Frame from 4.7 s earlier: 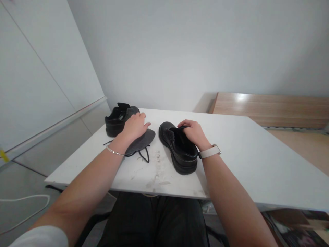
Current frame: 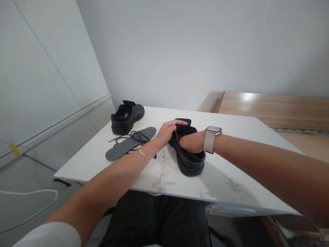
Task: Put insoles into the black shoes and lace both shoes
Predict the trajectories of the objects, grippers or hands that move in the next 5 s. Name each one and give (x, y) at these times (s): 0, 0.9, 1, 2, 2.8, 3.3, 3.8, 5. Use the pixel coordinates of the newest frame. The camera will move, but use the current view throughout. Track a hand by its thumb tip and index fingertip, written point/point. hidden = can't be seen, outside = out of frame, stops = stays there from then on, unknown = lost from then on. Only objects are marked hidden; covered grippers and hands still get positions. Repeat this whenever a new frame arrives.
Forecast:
black shoelace: (138, 140) (138, 140) (143, 147) hidden hidden (208, 138) (202, 130) (182, 124)
left hand: (177, 131)/(187, 125) (149, 131)/(152, 131) (146, 140)/(151, 137) (161, 112)/(170, 103) (126, 102)/(127, 77) (119, 95)/(116, 80) (111, 96)/(102, 81) (166, 114)/(164, 113)

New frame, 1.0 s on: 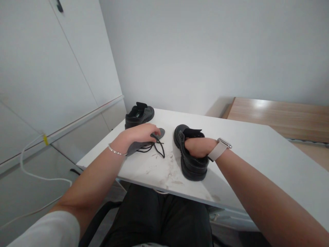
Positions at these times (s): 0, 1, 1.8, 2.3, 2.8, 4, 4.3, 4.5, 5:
black leather shoe: (190, 154) (193, 153) (193, 153) (193, 153) (193, 153) (193, 153) (193, 153) (193, 153) (194, 165)
black shoelace: (156, 145) hidden hidden (218, 139) (212, 133) (194, 127) (194, 127) (196, 128) (217, 151)
left hand: (156, 140)/(160, 138) (177, 115)/(185, 108) (145, 105)/(149, 84) (137, 98)/(137, 85) (130, 98)/(124, 86) (177, 117)/(174, 116) (180, 121)/(181, 126) (184, 127)/(188, 128) (191, 140)/(192, 146)
right hand: (188, 152)/(187, 156) (163, 140)/(165, 135) (242, 164)/(235, 162) (304, 194)/(306, 192) (323, 191)/outside (205, 130)/(204, 132) (210, 125)/(208, 122) (206, 130)/(205, 125) (196, 138)/(195, 140)

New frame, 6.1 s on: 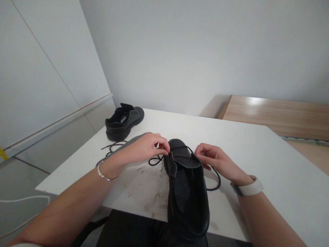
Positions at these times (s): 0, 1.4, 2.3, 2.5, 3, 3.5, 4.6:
black shoelace: (184, 147) (187, 149) (185, 149) (189, 147) (186, 146) (183, 145) (211, 98)
left hand: (169, 153)/(169, 154) (179, 152)/(174, 157) (180, 144)/(180, 146) (189, 137)/(187, 138) (183, 127)/(183, 131) (175, 139)/(175, 142) (200, 134)/(195, 132)
right hand: (194, 155)/(197, 158) (195, 154)/(190, 154) (188, 144)/(187, 145) (191, 138)/(193, 139) (187, 139)/(189, 135) (188, 140)/(187, 138) unknown

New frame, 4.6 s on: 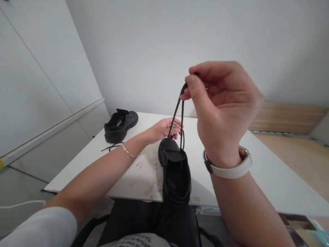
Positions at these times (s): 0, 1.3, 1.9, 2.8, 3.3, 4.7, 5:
black shoelace: (178, 113) hidden (190, 76) (186, 144) (184, 145) (175, 144) (175, 144)
left hand: (184, 132)/(181, 130) (184, 150)/(184, 137) (201, 85)/(196, 79) (102, 96)/(107, 98) (108, 109)/(111, 109) (161, 147)/(164, 148) (161, 147)/(164, 148)

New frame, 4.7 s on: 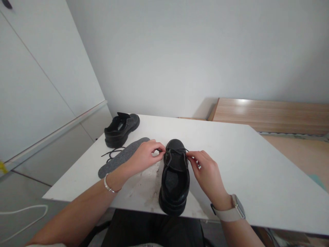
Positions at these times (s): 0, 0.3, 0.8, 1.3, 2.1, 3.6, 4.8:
black shoelace: (178, 150) (178, 150) (178, 150) (185, 148) (179, 149) (176, 134) (176, 154)
left hand: (162, 153)/(165, 155) (163, 154)/(166, 155) (166, 153)/(168, 154) (166, 156)/(173, 154) (166, 152)/(168, 156) (190, 106)/(184, 111) (143, 136)/(148, 138)
right hand: (190, 158)/(185, 157) (191, 158)/(185, 158) (190, 159)/(184, 157) (190, 162)/(181, 157) (187, 157)/(184, 158) (190, 105)/(185, 97) (220, 143)/(219, 145)

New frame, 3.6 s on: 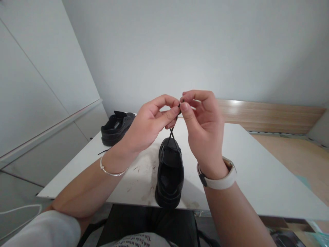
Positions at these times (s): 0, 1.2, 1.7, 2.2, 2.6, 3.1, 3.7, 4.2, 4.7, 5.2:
black shoelace: (173, 130) (172, 150) stops
left hand: (185, 106)/(180, 110) (141, 134)/(145, 136) (135, 134)/(137, 134) (139, 140)/(141, 141) (139, 141)/(140, 142) (137, 143)/(139, 143) (138, 143)/(139, 143) (150, 145)/(153, 147) (160, 154)/(161, 157) (160, 152)/(161, 155)
right hand: (185, 105)/(181, 98) (212, 140)/(211, 142) (217, 147)/(218, 147) (200, 157)/(199, 156) (198, 157)/(197, 157) (198, 158)/(196, 158) (198, 158)/(196, 158) (189, 158)/(187, 159) (183, 159)/(180, 160) (183, 158)/(179, 157)

